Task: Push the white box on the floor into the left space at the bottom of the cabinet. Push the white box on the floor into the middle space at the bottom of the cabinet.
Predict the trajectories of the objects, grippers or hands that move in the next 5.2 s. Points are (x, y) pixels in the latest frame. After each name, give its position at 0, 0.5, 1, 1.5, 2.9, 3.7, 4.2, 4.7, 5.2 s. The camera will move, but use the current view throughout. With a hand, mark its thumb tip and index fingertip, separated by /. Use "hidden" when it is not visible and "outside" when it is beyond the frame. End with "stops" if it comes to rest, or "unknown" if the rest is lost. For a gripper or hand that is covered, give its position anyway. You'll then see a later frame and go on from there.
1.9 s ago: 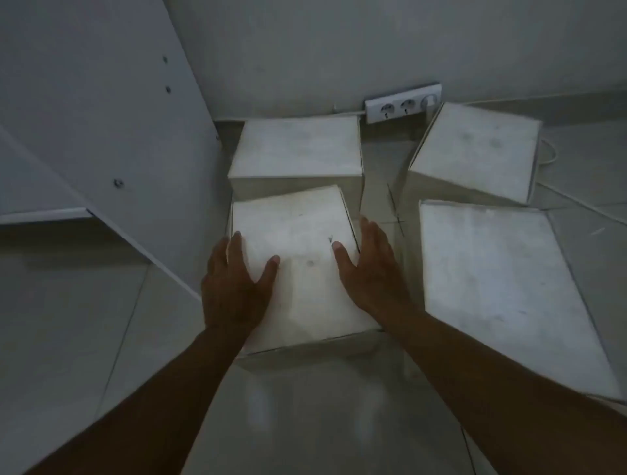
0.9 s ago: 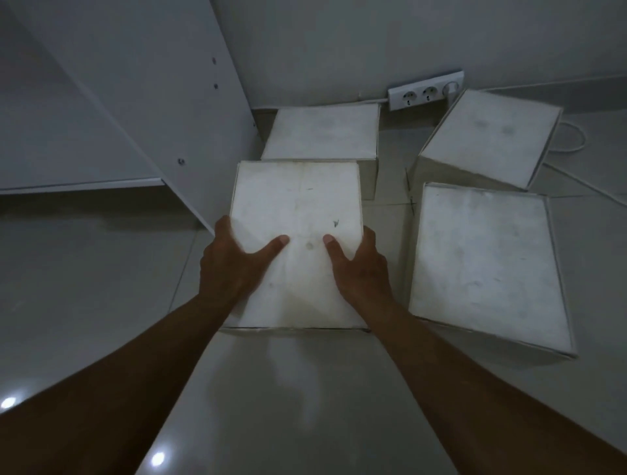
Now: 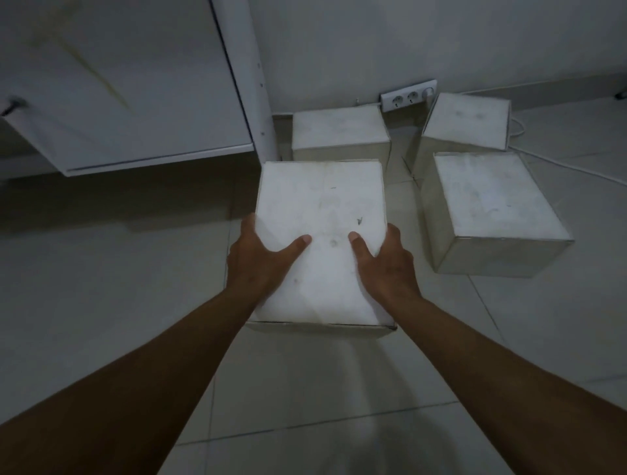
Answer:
white cardboard box: (321, 243) (242, 282) (205, 312) (208, 315) (227, 234) (231, 199) (231, 191) (236, 208) (236, 208)
left hand: (307, 234)/(258, 214) (218, 278)/(174, 256) (184, 310)/(141, 296) (197, 323)/(167, 282) (228, 277)/(216, 236) (229, 234)/(219, 199) (229, 225)/(220, 190) (236, 226)/(227, 208) (289, 206)/(287, 185)
right hand: (355, 230)/(377, 225) (271, 269)/(301, 259) (228, 298)/(255, 286) (221, 308)/(249, 270) (245, 269)/(240, 237) (244, 227)/(241, 201) (243, 219)/(240, 194) (256, 230)/(255, 210) (332, 216)/(343, 189)

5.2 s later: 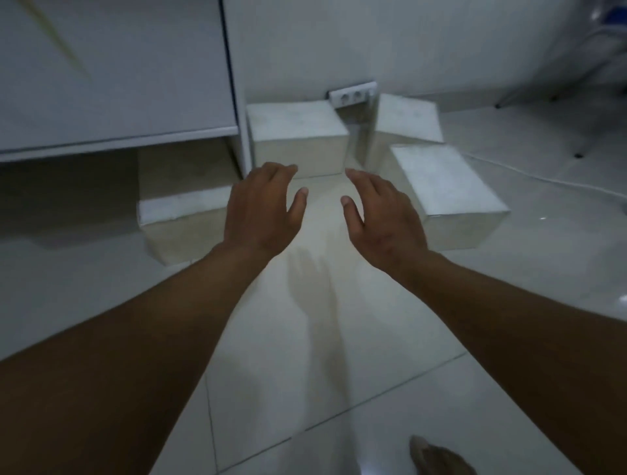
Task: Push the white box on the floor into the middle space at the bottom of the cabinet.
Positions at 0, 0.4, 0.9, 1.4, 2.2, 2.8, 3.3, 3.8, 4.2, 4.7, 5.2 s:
white taped cardboard box: (449, 188) (449, 188) (449, 188) (449, 188) (453, 179) (479, 103) (477, 56) (460, 104) (254, 172) outside outside
left hand: (302, 189)/(292, 168) (389, 157)/(375, 136) (456, 158)/(438, 147) (453, 154)/(434, 145) (436, 175)/(392, 180) (456, 98)/(388, 104) (438, 65)/(358, 58) (399, 110)/(311, 99) (184, 149)/(88, 139) outside outside
right hand: (348, 196)/(354, 169) (431, 164)/(438, 140) (488, 155)/(491, 139) (484, 152)/(491, 143) (456, 176)/(467, 178) (472, 101)/(478, 112) (466, 56)/(468, 71) (457, 102)/(480, 110) (329, 131)/(392, 136) outside/(128, 152) outside/(75, 238)

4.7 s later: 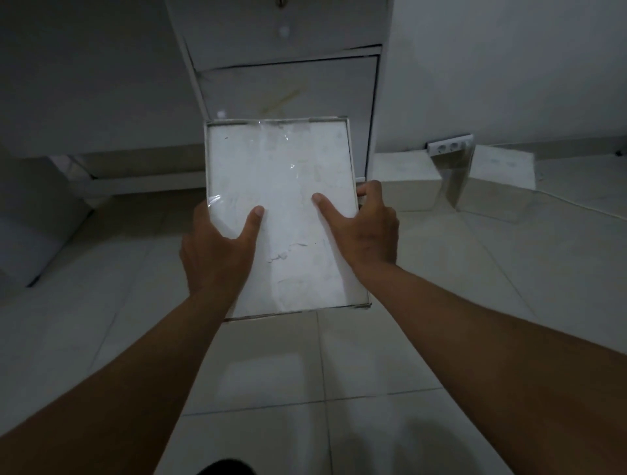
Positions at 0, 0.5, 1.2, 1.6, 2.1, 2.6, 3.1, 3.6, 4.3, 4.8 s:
white taped cardboard box: (286, 215) (248, 258) (241, 302) (248, 306) (239, 303) (240, 277) (248, 255) (253, 237) (255, 219) (257, 216)
left hand: (257, 207)/(214, 201) (222, 249)/(188, 252) (222, 298)/(198, 298) (235, 299)/(208, 295) (234, 365)/(248, 303) (241, 325)/(249, 283) (255, 298)/(253, 260) (250, 276)/(253, 244) (266, 250)/(256, 222) (266, 243)/(257, 214)
right hand: (318, 195)/(354, 200) (272, 233)/(302, 232) (262, 282)/(287, 277) (269, 292)/(287, 284) (250, 353)/(265, 310) (251, 322)/(260, 286) (260, 293)/(265, 263) (259, 269)/(266, 246) (271, 246)/(304, 217) (272, 237)/(303, 216)

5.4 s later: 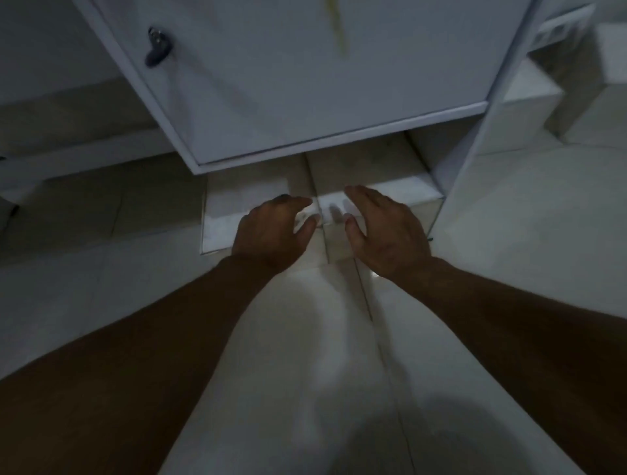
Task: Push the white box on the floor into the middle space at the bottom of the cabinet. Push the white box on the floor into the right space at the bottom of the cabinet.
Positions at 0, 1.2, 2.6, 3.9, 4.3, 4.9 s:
white smudged cardboard box: (598, 83) (598, 83) (598, 83) (620, 92) outside outside
left hand: (318, 213)/(310, 196) outside outside outside/(600, 55) outside outside
right hand: (347, 215)/(350, 190) outside outside outside outside outside

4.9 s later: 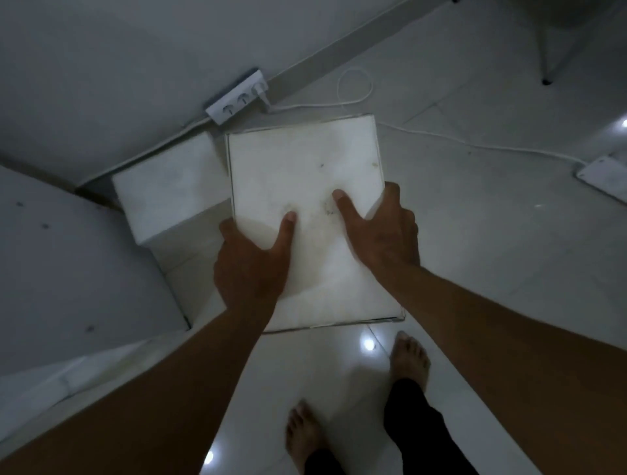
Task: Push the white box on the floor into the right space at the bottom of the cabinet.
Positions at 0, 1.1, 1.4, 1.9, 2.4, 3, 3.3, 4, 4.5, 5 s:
white smudged cardboard box: (313, 223) outside outside outside outside outside outside outside outside outside
left hand: (290, 213)/(238, 224) outside outside outside outside outside outside outside outside outside
right hand: (337, 192)/(378, 189) outside outside outside outside outside outside outside outside outside

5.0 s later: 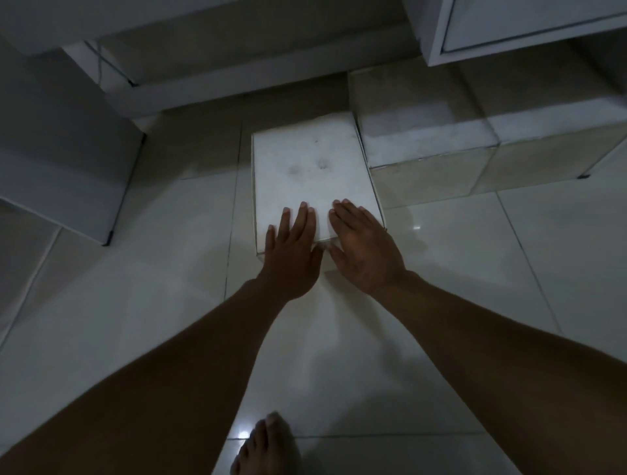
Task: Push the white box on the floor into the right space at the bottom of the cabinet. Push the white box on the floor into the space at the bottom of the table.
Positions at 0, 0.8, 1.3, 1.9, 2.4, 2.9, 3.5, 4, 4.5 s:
white smudged cardboard box: (313, 184) (310, 145) (308, 139) (305, 136) (305, 136) (305, 136) hidden hidden hidden
left hand: (321, 241)/(310, 208) (316, 190)/(305, 160) (314, 180)/(303, 150) (352, 212)/(344, 186) outside unknown
right hand: (329, 239)/(334, 209) (333, 191)/(377, 136) (332, 179)/(376, 138) (384, 204)/(397, 176) outside unknown

